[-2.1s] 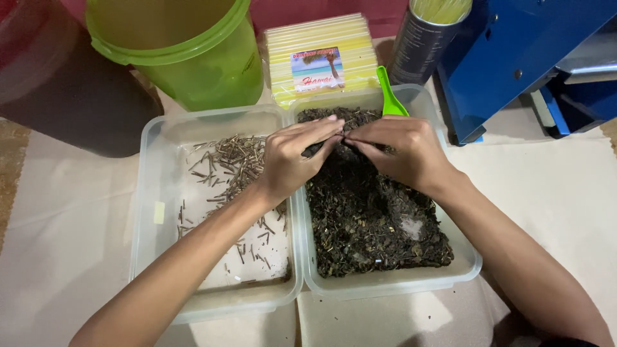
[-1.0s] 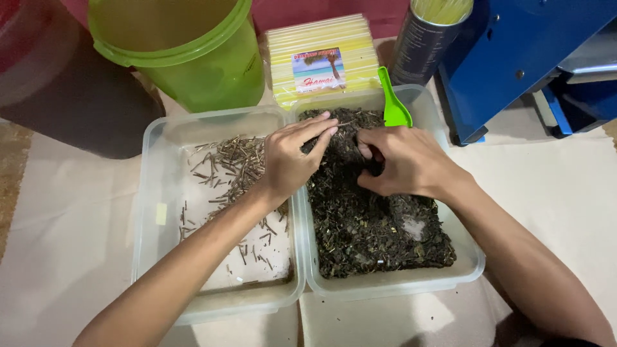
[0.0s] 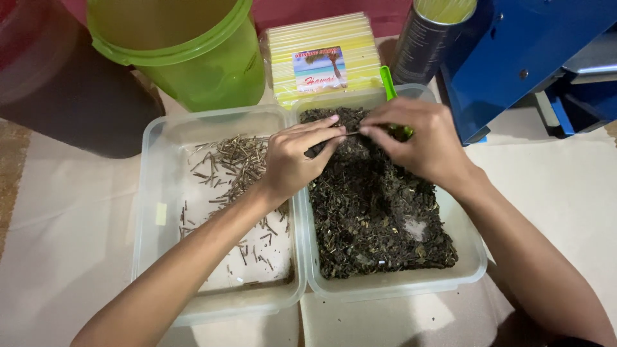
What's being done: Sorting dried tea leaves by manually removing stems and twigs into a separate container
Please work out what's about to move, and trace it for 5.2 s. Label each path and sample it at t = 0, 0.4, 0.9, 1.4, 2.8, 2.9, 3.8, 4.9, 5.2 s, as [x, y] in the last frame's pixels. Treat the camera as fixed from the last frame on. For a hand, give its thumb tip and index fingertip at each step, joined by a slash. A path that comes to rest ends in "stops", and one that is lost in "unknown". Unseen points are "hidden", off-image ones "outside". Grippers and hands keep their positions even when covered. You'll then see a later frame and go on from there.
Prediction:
green plastic scoop: [389, 89] [389, 89] [389, 89] [389, 89] [389, 89] [389, 89] [389, 89] [369, 104] [367, 107]
thin brown tea stem: [351, 133] [349, 135] [348, 137] [328, 139] hidden hidden hidden hidden hidden
left hand: [341, 137]/[346, 133] [341, 142]/[348, 132] [335, 140]/[349, 138] [347, 135]/[354, 128] [265, 158]/[269, 153] [277, 147]/[278, 143] [316, 135]/[325, 133] [305, 126]/[311, 128] [326, 150]/[331, 136]
right hand: [367, 133]/[361, 128] [354, 141]/[346, 140] [355, 143]/[350, 137] [356, 145]/[352, 138] [317, 117]/[314, 109] [320, 117]/[315, 113] [346, 139]/[339, 124] [383, 115]/[384, 101] [385, 116]/[386, 105]

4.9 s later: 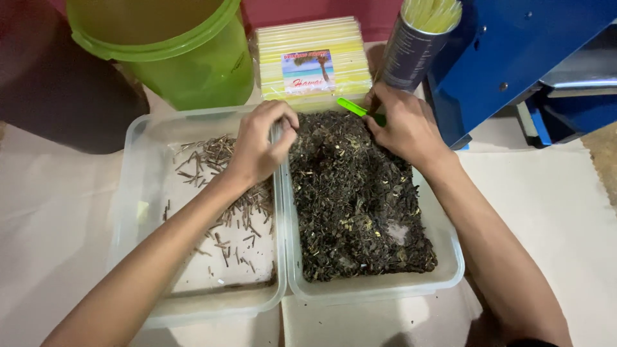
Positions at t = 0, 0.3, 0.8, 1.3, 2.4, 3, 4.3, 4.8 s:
green plastic scoop: [357, 109] [354, 112] [384, 95] [377, 102] [367, 111] [365, 107] [348, 108] [352, 105]
left hand: [292, 129]/[299, 130] [313, 153]/[318, 139] [333, 163]/[338, 145] [333, 159]/[334, 144] [332, 157]/[338, 147] [327, 149]/[325, 149] [325, 150]/[325, 150] [320, 149]/[321, 143]
right hand: [371, 120]/[372, 106] [373, 121]/[374, 110] [380, 103]/[383, 95] [379, 84]/[378, 82] [357, 107]/[355, 103] [357, 109]/[349, 98] [347, 147]/[340, 142] [350, 119]/[354, 64]

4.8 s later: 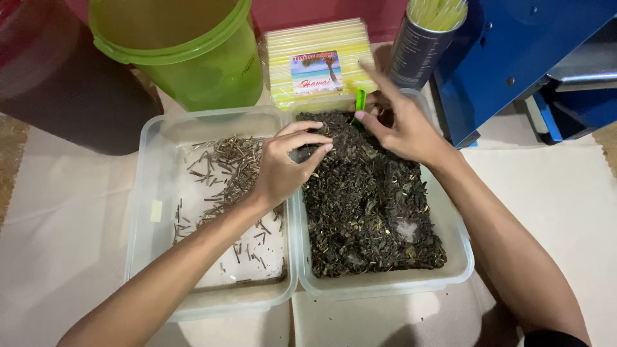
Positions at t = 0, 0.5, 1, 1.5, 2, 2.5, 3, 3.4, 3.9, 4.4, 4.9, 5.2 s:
green plastic scoop: [360, 104] [372, 111] [367, 120] [362, 127] [364, 154] [385, 223] [358, 221] [361, 159] [406, 233] [386, 199] [365, 197] [371, 199]
right hand: [357, 118]/[361, 64] [373, 91]/[375, 96] [370, 109]/[372, 116] [365, 112]/[361, 124] [377, 156]/[365, 144] [396, 229]/[395, 224] [363, 225]/[363, 218] [369, 167]/[386, 167] [415, 236]/[415, 227] [394, 201]/[398, 192] [375, 202]/[398, 194] [358, 199]/[386, 190]

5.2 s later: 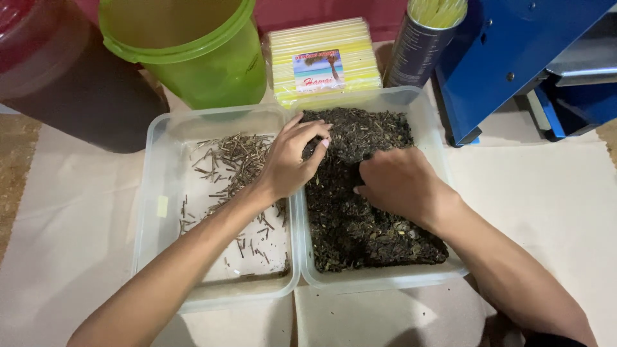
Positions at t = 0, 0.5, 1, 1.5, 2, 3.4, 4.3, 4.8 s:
green plastic scoop: [371, 193] [381, 196] [374, 191] [381, 200] stops
right hand: [358, 194]/[385, 185] [388, 204]/[410, 199] [363, 205]/[386, 200] [349, 158]/[356, 157] [365, 137]/[361, 123] [349, 146]/[348, 129] [351, 141]/[347, 136] [353, 131]/[351, 126]

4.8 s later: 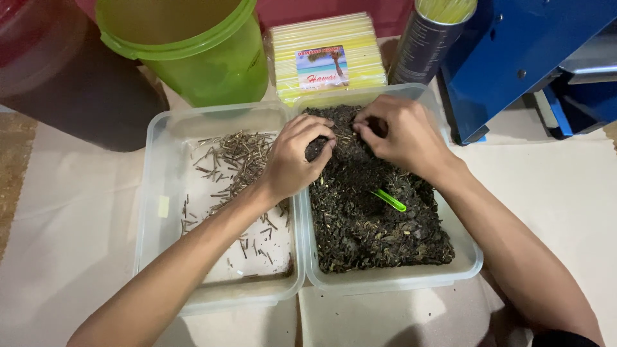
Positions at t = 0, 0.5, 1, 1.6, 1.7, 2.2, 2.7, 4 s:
right hand: [359, 129]/[358, 124] [350, 140]/[341, 130] [351, 140]/[351, 136] [352, 155]/[346, 147] [354, 155]/[347, 152] [352, 135]/[346, 131] [346, 134]/[339, 129] [344, 144]/[359, 146]

